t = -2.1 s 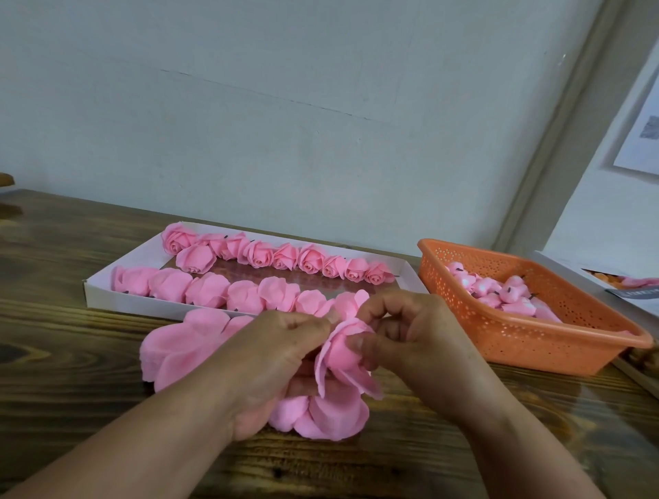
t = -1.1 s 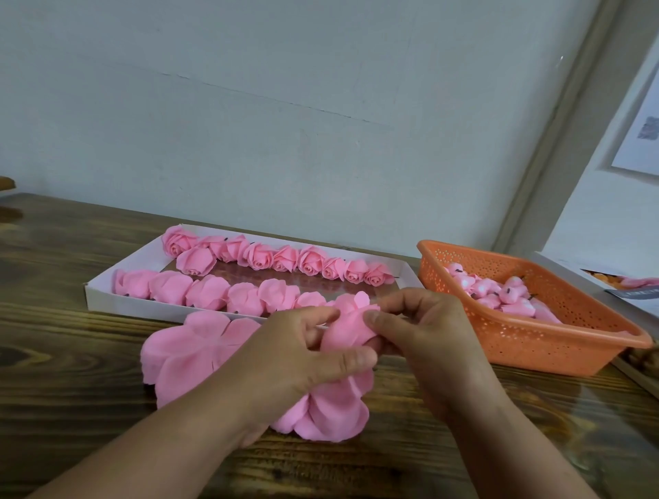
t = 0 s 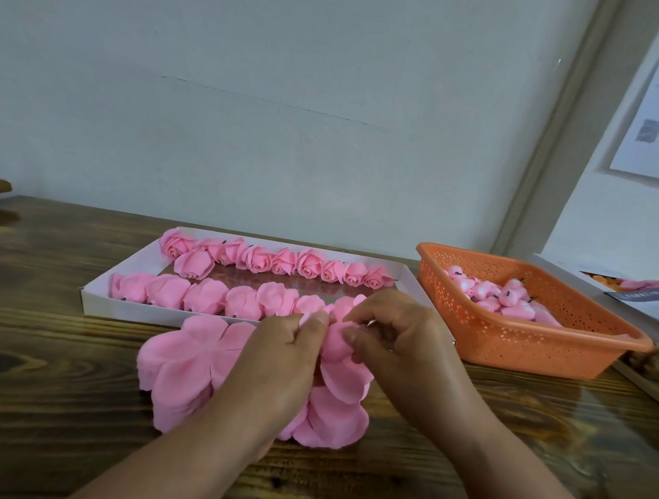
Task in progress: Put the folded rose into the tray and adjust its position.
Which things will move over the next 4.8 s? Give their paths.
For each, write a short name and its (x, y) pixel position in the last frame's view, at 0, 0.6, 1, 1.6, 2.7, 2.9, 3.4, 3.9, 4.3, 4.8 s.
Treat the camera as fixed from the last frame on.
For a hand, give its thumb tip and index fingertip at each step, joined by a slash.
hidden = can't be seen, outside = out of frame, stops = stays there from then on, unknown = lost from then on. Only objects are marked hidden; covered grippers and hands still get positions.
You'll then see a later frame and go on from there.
pink folded rose: (340, 350) (345, 372) (345, 361) (345, 346) (358, 348) (353, 350) (346, 351) (346, 340) (348, 335) (350, 343)
left hand: (322, 305)/(344, 342) (343, 311)/(361, 352) (347, 307)/(374, 358) (327, 331)/(349, 327) (346, 352)/(348, 352) (341, 344)/(338, 351) (333, 326)/(324, 323) (347, 346)/(352, 307) (340, 342)/(356, 317) (352, 347)/(365, 325)
right hand: (342, 330)/(340, 337) (340, 332)/(327, 326) (341, 330)/(340, 350) (351, 324)/(348, 331) (364, 323)/(368, 322) (358, 330)/(360, 330) (349, 332)/(352, 333) (355, 326)/(360, 331) (362, 359)/(350, 323) (352, 330)/(355, 320)

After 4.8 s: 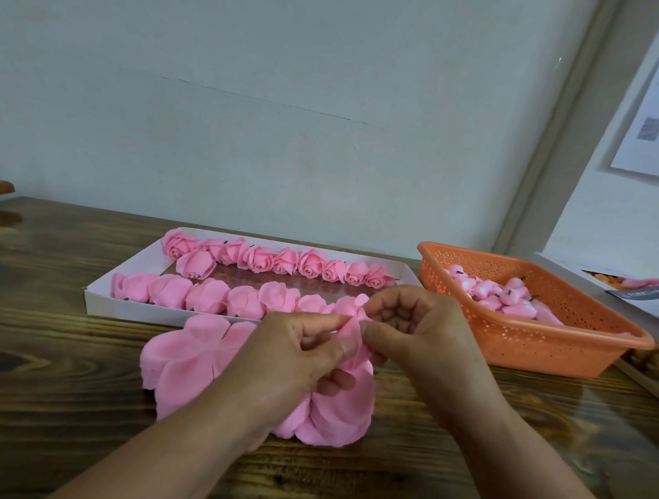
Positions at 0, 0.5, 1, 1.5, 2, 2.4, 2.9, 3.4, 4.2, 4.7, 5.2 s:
left hand: (354, 345)/(367, 323) (348, 344)/(357, 326) (353, 347)/(369, 340) (347, 327)/(365, 323) (377, 376)/(397, 330) (366, 354)/(355, 308) (357, 339)/(374, 328) (353, 341)/(367, 345) (354, 320)/(373, 334) (362, 335)/(371, 350) (368, 337)/(385, 360)
right hand: (353, 329)/(357, 319) (353, 343)/(348, 323) (351, 348)/(348, 335) (359, 341)/(365, 336) (371, 338)/(373, 331) (368, 340)/(367, 336) (360, 342)/(358, 343) (360, 345)/(347, 315) (364, 343)/(354, 321) (358, 335)/(360, 339) (361, 317)/(371, 329)

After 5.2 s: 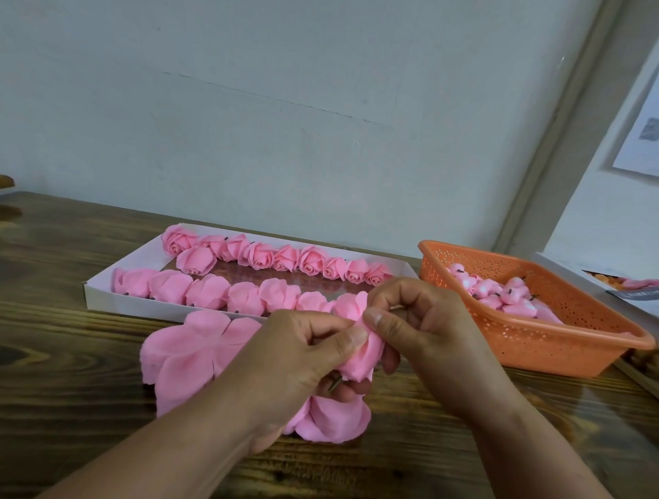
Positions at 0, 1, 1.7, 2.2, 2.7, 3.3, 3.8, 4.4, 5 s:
pink folded rose: (360, 345) (314, 301) (309, 297) (270, 299) (255, 299) (277, 310) (265, 316) (322, 265) (373, 316)
left hand: (369, 333)/(386, 357) (326, 301)/(340, 298) (345, 284)/(376, 297) (339, 280)/(351, 319) (335, 288)/(361, 313) (360, 297)/(374, 319) (363, 325)/(372, 297) (356, 294)/(298, 236) (294, 265)/(251, 229)
right hand: (362, 313)/(373, 325) (306, 332)/(325, 318) (316, 328)/(330, 307) (299, 346)/(307, 325) (300, 343)/(305, 344) (336, 354)/(330, 338) (312, 333)/(287, 293) (350, 251)/(351, 251) (383, 301)/(376, 301)

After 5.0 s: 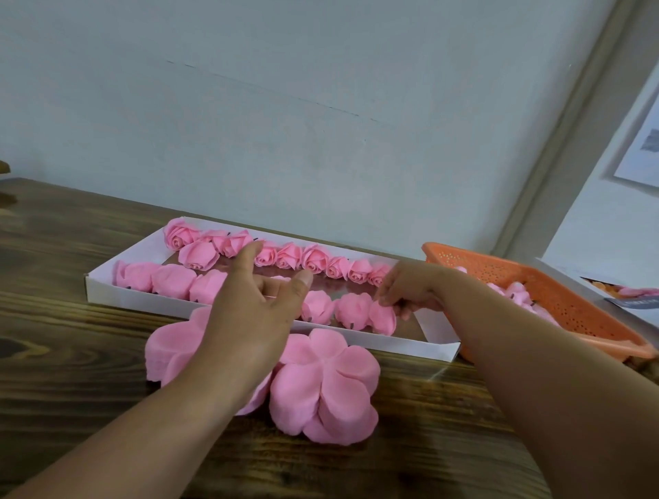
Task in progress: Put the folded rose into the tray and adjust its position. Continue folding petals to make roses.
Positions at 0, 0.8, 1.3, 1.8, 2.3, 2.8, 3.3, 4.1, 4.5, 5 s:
pink five-petal sheet: (325, 370) (325, 370) (341, 373) (342, 377) (346, 375) (350, 371) (351, 371) (343, 285) (331, 273) (325, 302)
left hand: (305, 264)/(261, 226) (305, 282)/(301, 258) (339, 347)/(333, 332) (348, 359)/(316, 370) (337, 354)/(329, 369) (339, 327)/(340, 345) (338, 330)/(342, 344) (265, 219)/(354, 267) (325, 289)/(325, 285) (301, 245)/(352, 266)
right hand: (386, 302)/(381, 303) (361, 300)/(367, 312) (483, 271)/(489, 267) (500, 319)/(510, 309) (488, 312)/(487, 299) (487, 321)/(483, 321) (463, 239)/(468, 244) (362, 254)/(366, 249) (361, 259)/(361, 250) (345, 287)/(342, 288)

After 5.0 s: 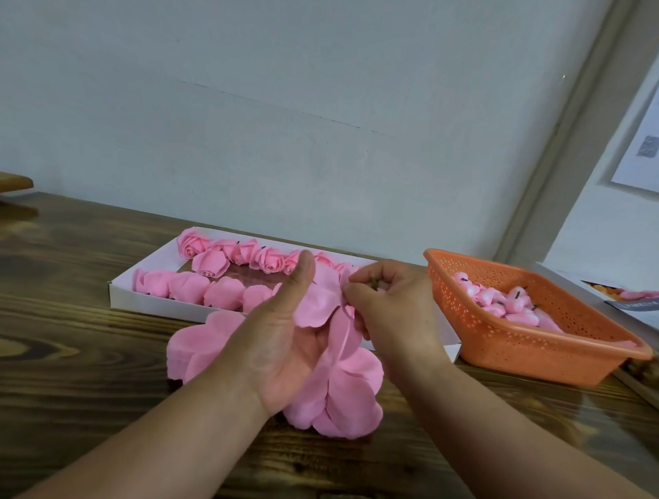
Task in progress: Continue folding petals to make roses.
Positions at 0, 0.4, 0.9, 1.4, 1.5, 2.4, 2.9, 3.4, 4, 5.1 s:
pink five-petal sheet: (332, 303) (339, 307) (316, 292) (319, 305) (315, 305) (320, 313) (324, 317) (335, 323) (348, 337) (354, 345)
pink foam bud: hidden hidden hidden (356, 291) (354, 306) (351, 300) (338, 307) (352, 307) (355, 321) (368, 324)
left hand: (309, 253)/(355, 271) (315, 254)/(378, 301) (287, 253)/(295, 268) (285, 262)/(297, 288) (290, 263)/(298, 290) (306, 274)/(323, 292) (310, 275)/(344, 298) (356, 313)/(366, 321) (365, 341)/(365, 336) (364, 337)/(375, 358)
right hand: (350, 291)/(346, 292) (358, 286)/(355, 286) (341, 285)/(337, 288) (338, 296)/(319, 269) (328, 311)/(326, 282) (345, 299)/(327, 277) (348, 310)/(334, 309) (345, 315)/(341, 310) (355, 328)/(359, 319) (378, 334)/(364, 314)

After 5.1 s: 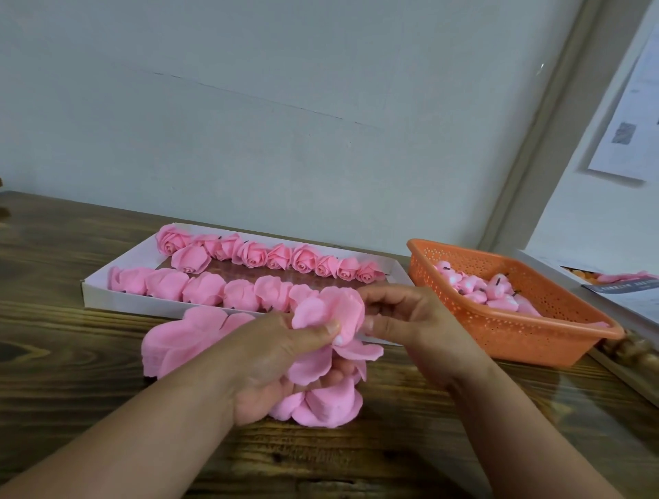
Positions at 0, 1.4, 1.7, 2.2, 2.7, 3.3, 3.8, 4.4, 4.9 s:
pink five-petal sheet: (332, 334) (329, 335) (327, 345) (325, 341) (324, 345) (327, 356) (343, 308) (338, 325) (329, 347)
pink foam bud: (346, 314) (336, 310) (336, 318) (338, 312) (334, 320) (334, 329) (358, 303) (342, 310) (335, 311)
left hand: (342, 326)/(354, 347) (322, 287)/(342, 311) (340, 299)/(345, 337) (321, 319)/(333, 322) (335, 318)/(344, 322) (334, 322)/(345, 327) (318, 293)/(332, 301) (336, 318)/(344, 293) (340, 316)/(352, 308)
right hand: (355, 323)/(342, 304) (331, 325)/(327, 295) (331, 334)/(319, 306) (341, 325)/(336, 297) (334, 333)/(332, 316) (341, 312)/(344, 321) (372, 289)/(369, 297) (355, 298)/(350, 310) (330, 317)/(339, 320)

